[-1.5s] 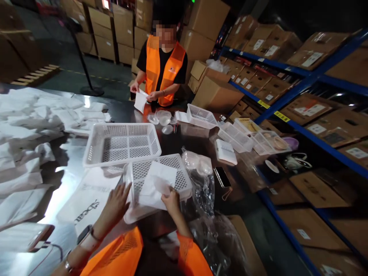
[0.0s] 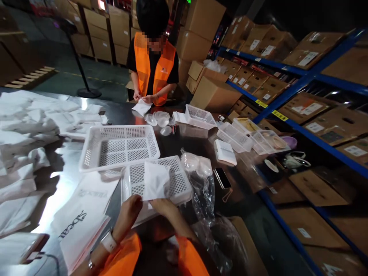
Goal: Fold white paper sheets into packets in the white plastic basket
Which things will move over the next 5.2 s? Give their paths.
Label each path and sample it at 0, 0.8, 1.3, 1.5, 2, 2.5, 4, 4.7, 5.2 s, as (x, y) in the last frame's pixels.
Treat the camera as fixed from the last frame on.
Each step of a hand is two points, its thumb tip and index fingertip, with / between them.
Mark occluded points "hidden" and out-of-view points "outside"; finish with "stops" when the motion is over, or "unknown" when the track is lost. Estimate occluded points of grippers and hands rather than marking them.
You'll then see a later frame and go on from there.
white paper pouch: (156, 182) (156, 185) (156, 183) (157, 184) (154, 186) (156, 191) (155, 181) (155, 183) (153, 176)
left hand: (142, 201)/(142, 201) (145, 200)/(142, 205) (144, 201)/(141, 205) (143, 199)/(141, 203) (141, 200)/(137, 205) (141, 194)/(145, 186) (143, 187)/(145, 193) (142, 187)/(143, 192) (140, 189)/(149, 175)

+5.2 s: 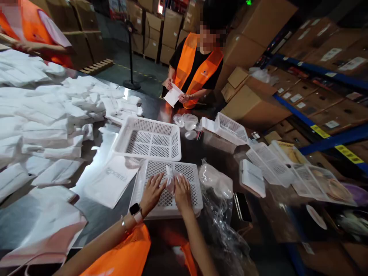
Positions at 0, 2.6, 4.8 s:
white paper pouch: (170, 179) hidden (102, 152)
white paper pouch: (112, 180) (170, 185) (162, 190)
clear plastic bag of pads: (216, 195) (214, 198) (216, 214)
left hand: (155, 188)/(166, 177) (161, 177)/(162, 168) (150, 205)/(157, 205)
right hand: (178, 188)/(174, 177) (216, 188)/(217, 189) (207, 227)/(196, 220)

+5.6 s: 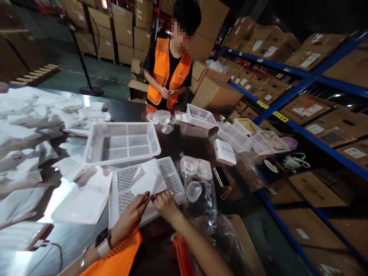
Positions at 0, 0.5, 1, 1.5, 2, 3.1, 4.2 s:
white paper pouch: (148, 180) (154, 184) (156, 185) (152, 187) (153, 195) (155, 184) (154, 187)
left hand: (138, 209)/(155, 197) (142, 202)/(140, 201) (144, 200)/(137, 198) (136, 201)/(131, 200) (149, 187)/(153, 179) (134, 201)/(143, 194) (139, 186)/(140, 187)
right hand: (151, 201)/(150, 203) (147, 204)/(147, 203) (142, 206)/(142, 207) (202, 213)/(197, 214) (193, 202)/(192, 193) (170, 196)/(163, 198) (170, 188)/(165, 193)

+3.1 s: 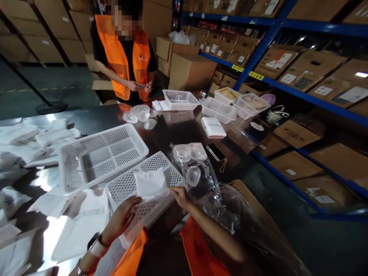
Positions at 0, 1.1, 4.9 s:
white paper pouch: (82, 227) (82, 227) (148, 182)
translucent round pad: (193, 176) (193, 176) (187, 157)
clear plastic bag of pads: (194, 172) (194, 172) (190, 158)
left hand: (134, 211)/(141, 200) (135, 194)/(138, 194) (142, 199)/(153, 189)
right hand: (170, 191)/(164, 195) (168, 184)/(165, 190) (183, 163)/(182, 156)

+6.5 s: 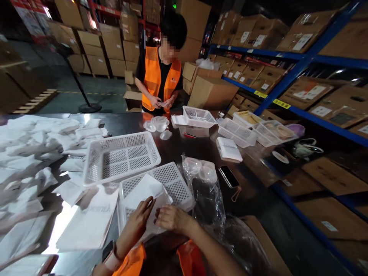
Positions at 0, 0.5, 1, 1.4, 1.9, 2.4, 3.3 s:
white paper pouch: (148, 199) (155, 193) (159, 195) (159, 196) (157, 200) (160, 203) (157, 202)
left hand: (138, 218)/(156, 200) (146, 228)/(167, 212) (151, 215)/(147, 213) (148, 215)/(141, 211) (145, 215)/(139, 210) (139, 210)/(142, 207) (141, 211)/(153, 208)
right hand: (157, 224)/(155, 223) (160, 221)/(160, 220) (153, 217)/(153, 214) (145, 222)/(145, 222) (183, 214)/(179, 217) unknown

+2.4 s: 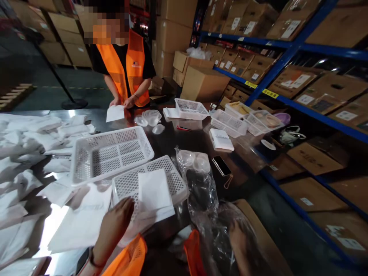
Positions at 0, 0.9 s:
left hand: (134, 205)/(137, 201) (136, 205)/(149, 201)

